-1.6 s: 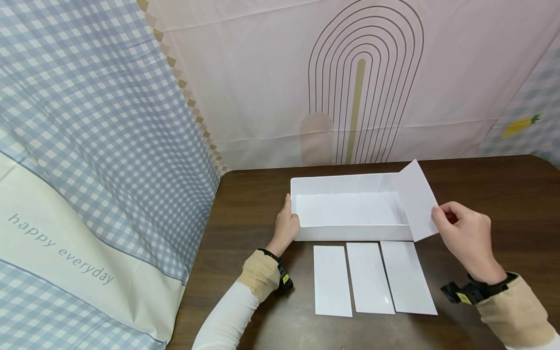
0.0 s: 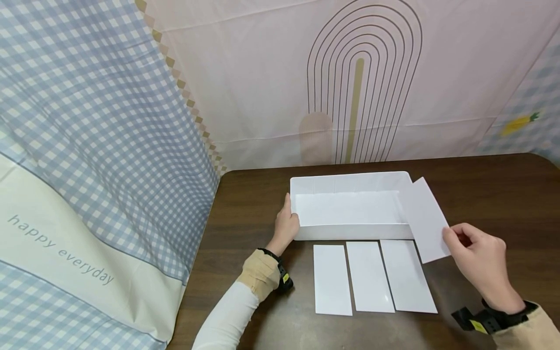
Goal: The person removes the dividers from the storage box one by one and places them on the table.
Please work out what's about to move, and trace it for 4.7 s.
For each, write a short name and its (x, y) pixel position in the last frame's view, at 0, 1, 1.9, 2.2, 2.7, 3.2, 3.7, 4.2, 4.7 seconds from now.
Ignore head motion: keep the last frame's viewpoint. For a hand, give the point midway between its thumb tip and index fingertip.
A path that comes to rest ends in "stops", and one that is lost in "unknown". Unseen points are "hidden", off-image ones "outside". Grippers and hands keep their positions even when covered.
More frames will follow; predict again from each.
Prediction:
white rectangular divider: (426, 220) (434, 233) (439, 241) (442, 242) (449, 246) (453, 250) (452, 256) (453, 263) (449, 265)
right hand: (449, 234) (459, 247) (465, 256) (469, 259) (476, 264) (482, 268) (484, 275) (483, 278) (477, 277)

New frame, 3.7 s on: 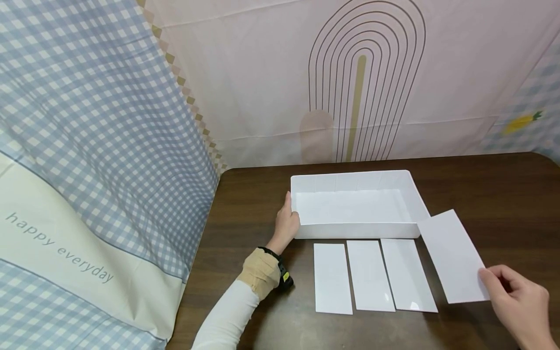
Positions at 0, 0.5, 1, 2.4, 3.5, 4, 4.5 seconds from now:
white rectangular divider: (453, 256) (454, 262) (450, 264) (448, 268) hidden hidden hidden

